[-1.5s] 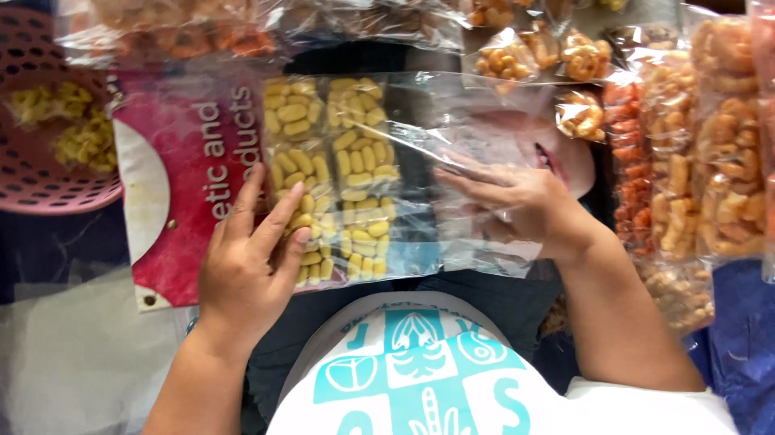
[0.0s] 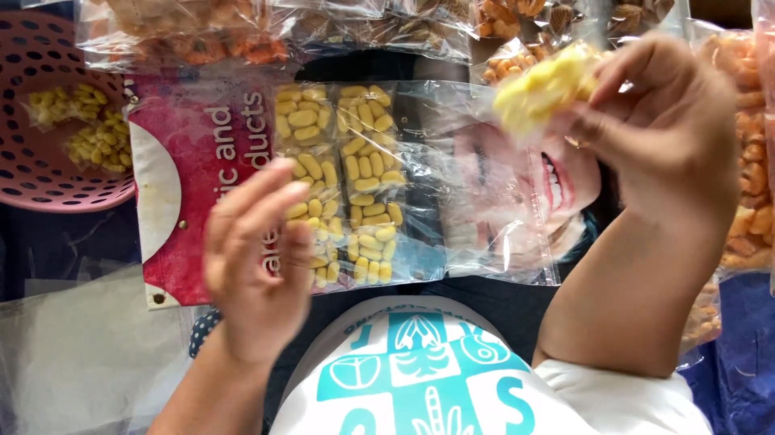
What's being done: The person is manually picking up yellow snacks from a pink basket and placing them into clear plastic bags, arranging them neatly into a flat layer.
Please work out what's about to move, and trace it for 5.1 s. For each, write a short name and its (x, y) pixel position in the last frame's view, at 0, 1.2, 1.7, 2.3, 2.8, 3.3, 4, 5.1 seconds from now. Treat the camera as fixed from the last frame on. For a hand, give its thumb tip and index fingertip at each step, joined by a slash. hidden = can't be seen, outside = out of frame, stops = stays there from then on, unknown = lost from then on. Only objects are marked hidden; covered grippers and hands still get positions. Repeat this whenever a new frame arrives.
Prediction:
small packet of yellow snacks: (545, 88) (443, 210) (444, 212) (555, 205) (418, 216) (377, 209) stops
left hand: (306, 219)/(299, 189) (446, 239)/(422, 193) (441, 237)/(428, 199) (278, 211)/(275, 183) (277, 218)/(283, 189) (280, 218)/(285, 189) (347, 246)/(330, 176) (399, 192)/(396, 117)
right hand: (563, 116)/(597, 100) (463, 240)/(455, 167) (446, 253)/(442, 180) (558, 222)/(574, 213) (450, 227)/(434, 198) (420, 230)/(393, 201) (448, 211)/(420, 172) (511, 197)/(497, 157)

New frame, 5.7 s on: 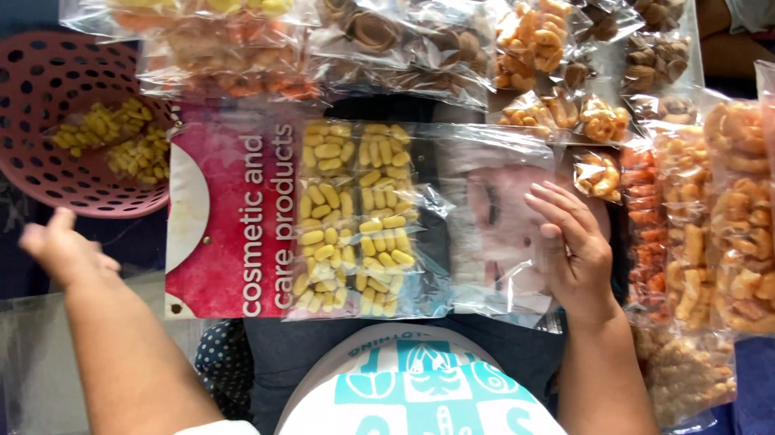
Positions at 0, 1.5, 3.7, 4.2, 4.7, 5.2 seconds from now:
pink perforated basket: (82, 124) (141, 120) hidden (98, 165) (102, 166) (95, 185)
small packet of yellow snacks: hidden hidden (608, 87) (608, 87) (608, 87) (601, 67)
bunch of yellow snack packets: (116, 139) (88, 43) (589, 124) stops
left hand: (64, 208)/(45, 213) (40, 226)/(34, 152) (36, 249)/(25, 251) (111, 241)/(111, 247) (89, 241)/(89, 257) (23, 223)/(27, 224)
right hand: (550, 227)/(531, 200) (556, 228)/(535, 203) (559, 229)/(535, 202) (556, 226)/(541, 204) (618, 196)/(605, 182) (604, 84)/(610, 41)

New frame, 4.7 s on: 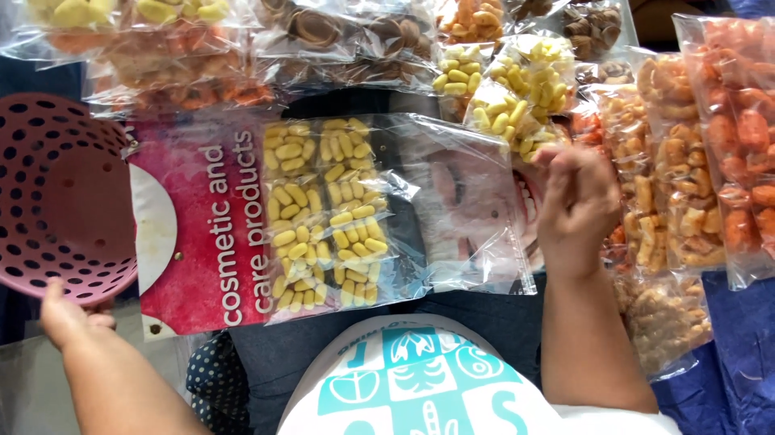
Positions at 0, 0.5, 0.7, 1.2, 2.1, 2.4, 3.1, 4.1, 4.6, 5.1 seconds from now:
large clear plastic bag: (394, 209) (394, 209) (394, 209) (394, 209) (394, 209) (394, 209) (389, 198) (385, 198) (382, 199) (378, 200)
small packet of yellow snacks: (542, 58) (533, 42) (553, 25) (436, 201) (441, 232) (554, 163) (421, 229) (358, 252) (347, 247) (340, 241)
left hand: (58, 280)/(61, 296) outside (76, 239)/(63, 221) (440, 243)/(432, 195) (415, 232)/(417, 181) (334, 200)/(340, 157) (300, 242)/(310, 193) (288, 244)/(307, 185) (292, 242)/(308, 186) (279, 244)/(305, 186)
right hand: (561, 159)/(550, 148) (539, 58)/(538, 17) (550, 33)/(573, 15) (453, 216)/(447, 173) (466, 241)/(447, 222) (548, 182)/(581, 150) (461, 239)/(431, 221) (396, 240)/(355, 210) (384, 260)/(328, 247) (380, 280)/(326, 248)

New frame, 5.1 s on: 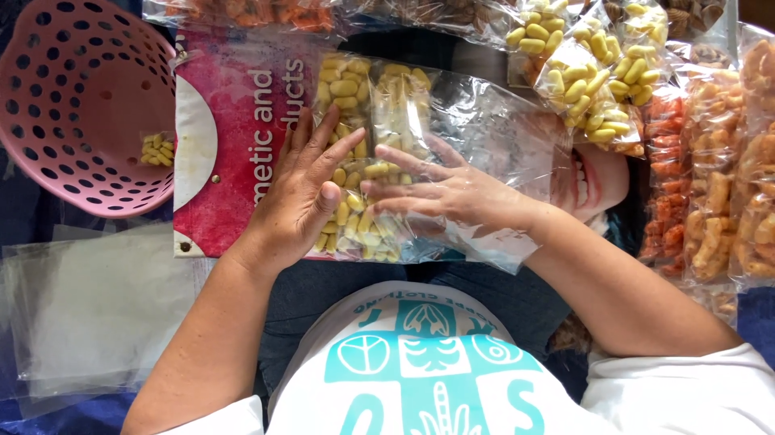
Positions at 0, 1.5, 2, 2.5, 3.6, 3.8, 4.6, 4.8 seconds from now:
large clear plastic bag: (431, 163) (438, 167) (443, 170) (445, 174) (447, 166) (447, 165) (451, 169) (453, 169)
small packet of yellow snacks: (383, 199) hidden (411, 189) stops
small packet of yellow snacks: (572, 85) (572, 85) (572, 85) (572, 85) (583, 76) (643, 50) (612, 93) (610, 100)
left hand: (334, 188)/(361, 134) (387, 229)/(372, 129) (385, 177)/(361, 104) (399, 184)/(370, 103) (370, 157)/(368, 102) (362, 152)/(363, 101) stops
right hand: (423, 246)/(372, 203) (415, 255)/(373, 193) (414, 209)/(393, 146) (433, 204)/(411, 136) (570, 95)/(580, 49) (671, 60)/(649, 46) (599, 90)/(612, 67) (613, 90)/(619, 78)

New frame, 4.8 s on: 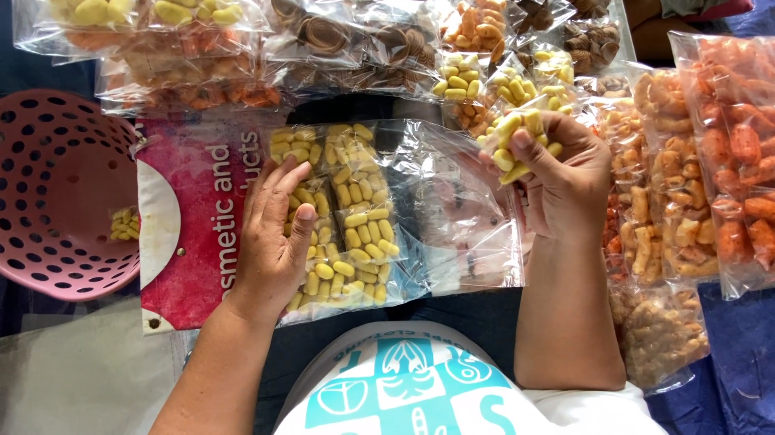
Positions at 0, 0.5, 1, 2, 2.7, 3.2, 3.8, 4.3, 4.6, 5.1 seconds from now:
small packet of yellow snacks: (518, 143) (521, 138) (511, 221) (386, 250) (381, 261) (377, 270) stops
left hand: (308, 212)/(308, 169) (309, 210)/(307, 170) (317, 215)/(315, 173) (337, 223)/(332, 173) (414, 261)/(412, 260) (376, 247)/(352, 181) (386, 269)/(357, 187) (341, 209)/(313, 148) (348, 212)/(311, 147) (353, 214)/(314, 148)
right hand: (520, 133)/(526, 122) (521, 139)/(535, 120) (504, 230)/(503, 211) (412, 249)/(392, 224) (410, 262)/(394, 244) (411, 259)/(388, 228) (399, 283)/(367, 237) (382, 231)/(356, 177) (387, 228)/(360, 175) (379, 269)/(351, 191)

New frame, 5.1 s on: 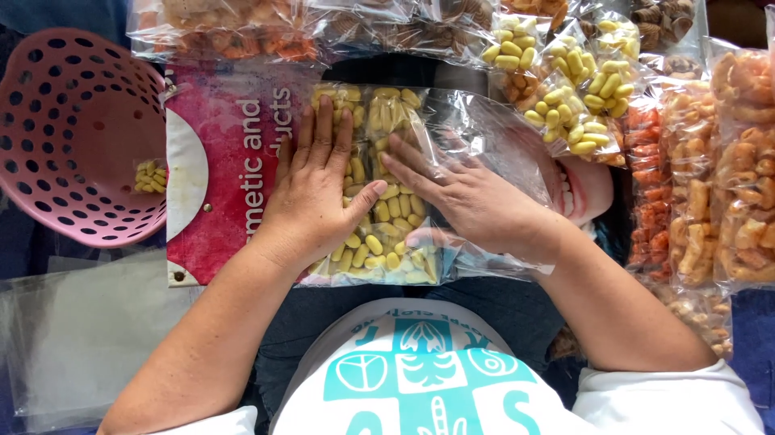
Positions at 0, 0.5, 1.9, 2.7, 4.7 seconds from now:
large clear plastic bag: (426, 187) (427, 188) (357, 208) (391, 223) (383, 263)
left hand: (383, 183)/(348, 108) (395, 190)/(366, 116) (364, 319)/(351, 266) (299, 286)/(326, 273) (307, 408)/(311, 384)
right hand: (407, 242)/(385, 158) (486, 225)/(476, 162) (486, 193)/(487, 165) (523, 262)/(501, 243) (677, 403)/(645, 370)

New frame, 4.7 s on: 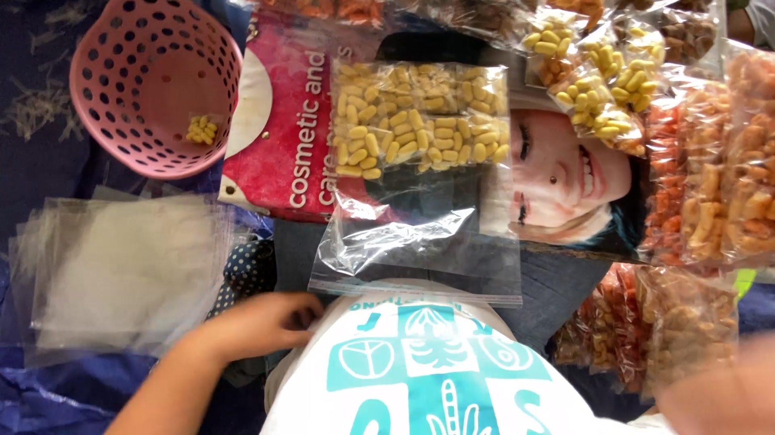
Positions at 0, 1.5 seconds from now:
left hand: (317, 338)/(322, 322) (312, 222)/(330, 214)
right hand: (677, 305)/(649, 271) (524, 165)/(491, 156)

